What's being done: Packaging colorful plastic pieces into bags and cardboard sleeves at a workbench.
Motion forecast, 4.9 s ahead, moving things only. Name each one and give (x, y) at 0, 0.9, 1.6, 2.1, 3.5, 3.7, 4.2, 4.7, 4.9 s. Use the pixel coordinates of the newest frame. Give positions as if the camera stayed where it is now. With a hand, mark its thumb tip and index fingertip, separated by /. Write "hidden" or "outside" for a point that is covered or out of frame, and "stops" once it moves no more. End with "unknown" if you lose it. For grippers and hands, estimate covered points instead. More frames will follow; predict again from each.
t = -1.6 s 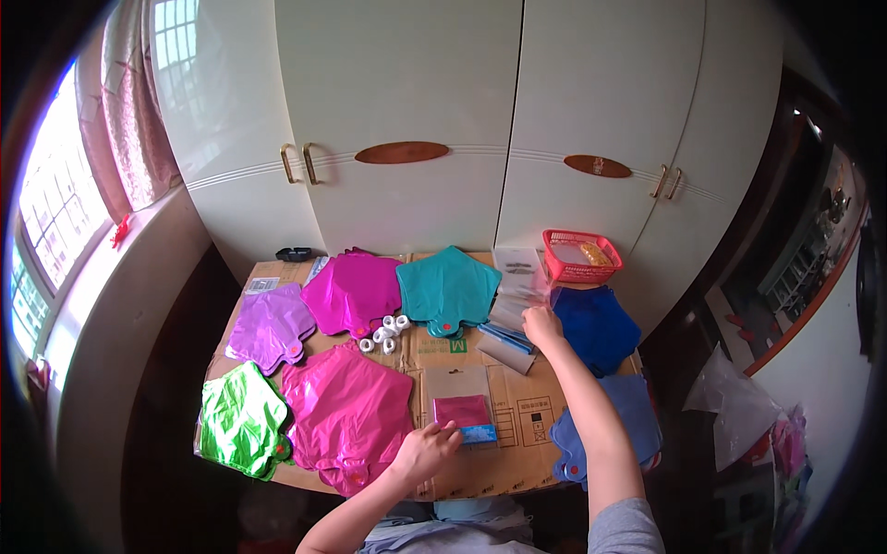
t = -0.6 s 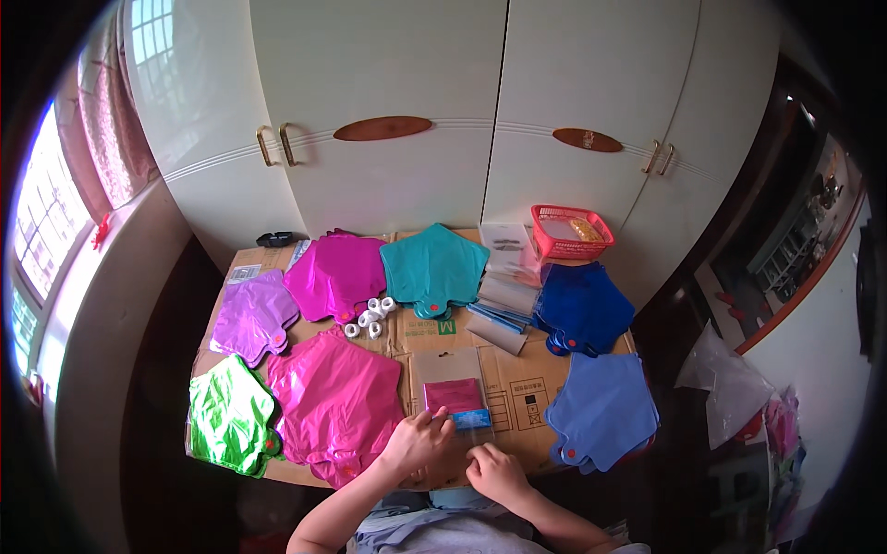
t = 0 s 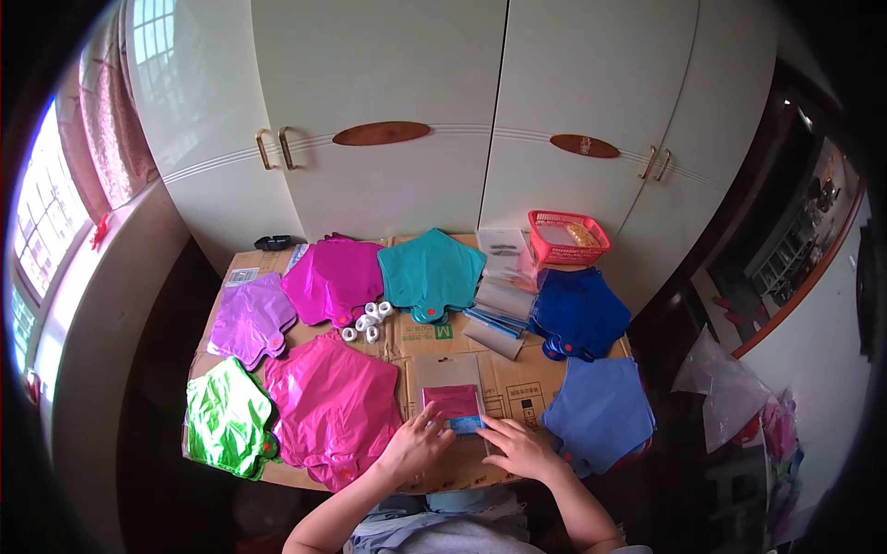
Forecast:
left hand: (439, 441)/(444, 432) (447, 432)/(454, 415) (461, 411)/(471, 387) (445, 437)/(451, 425) (392, 429)/(393, 429) (362, 422)/(354, 413) (418, 435)/(415, 431) (420, 429)/(406, 421) (430, 428)/(407, 413)
right hand: (484, 458)/(481, 430) (482, 430)/(479, 424) (482, 432)/(479, 426) (486, 430)/(478, 423) (480, 441)/(476, 426) (480, 439)/(476, 426) (482, 436)/(480, 428) (476, 427)/(482, 413) (478, 425)/(486, 403)

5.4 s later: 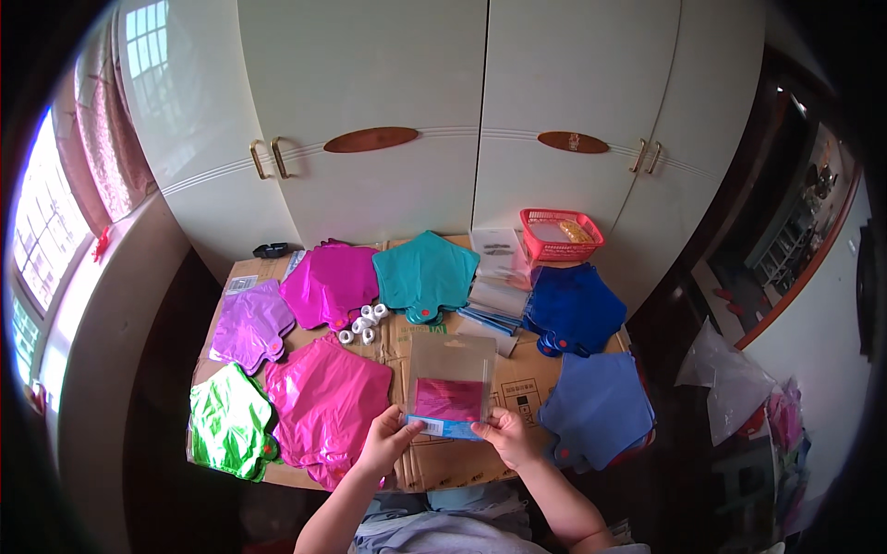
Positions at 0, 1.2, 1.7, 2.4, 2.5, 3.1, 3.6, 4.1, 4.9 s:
clear bag with folded pink foil balloon and blue barcode card: (449, 388) (454, 415) (456, 420) (463, 407) (466, 406) (688, 369) hidden hidden hidden
left hand: (419, 421)/(417, 418) (435, 428)/(436, 428) (427, 420)/(430, 428) (428, 402)/(444, 400) (428, 400)/(445, 399) (406, 432)/(414, 421) (365, 456)/(381, 453) (305, 510)/(307, 508) (292, 553)/(303, 552)
right hand: (472, 424)/(467, 412) (494, 402)/(499, 369) (478, 421)/(471, 411) (497, 441)/(490, 436) (499, 445)/(493, 440) (683, 402)/(687, 401) (630, 410)/(622, 410) (613, 404)/(625, 402) (615, 430)/(635, 416)

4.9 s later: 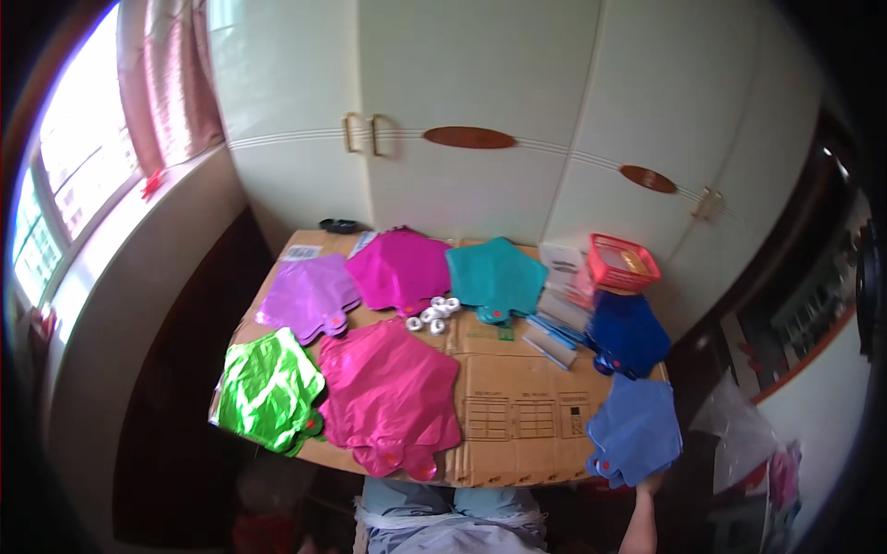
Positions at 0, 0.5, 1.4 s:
left hand: (293, 525)/(304, 526) (288, 497)/(293, 499) (313, 508)/(315, 509)
right hand: (642, 464)/(662, 454) (639, 448)/(652, 443) (634, 451)/(640, 452)

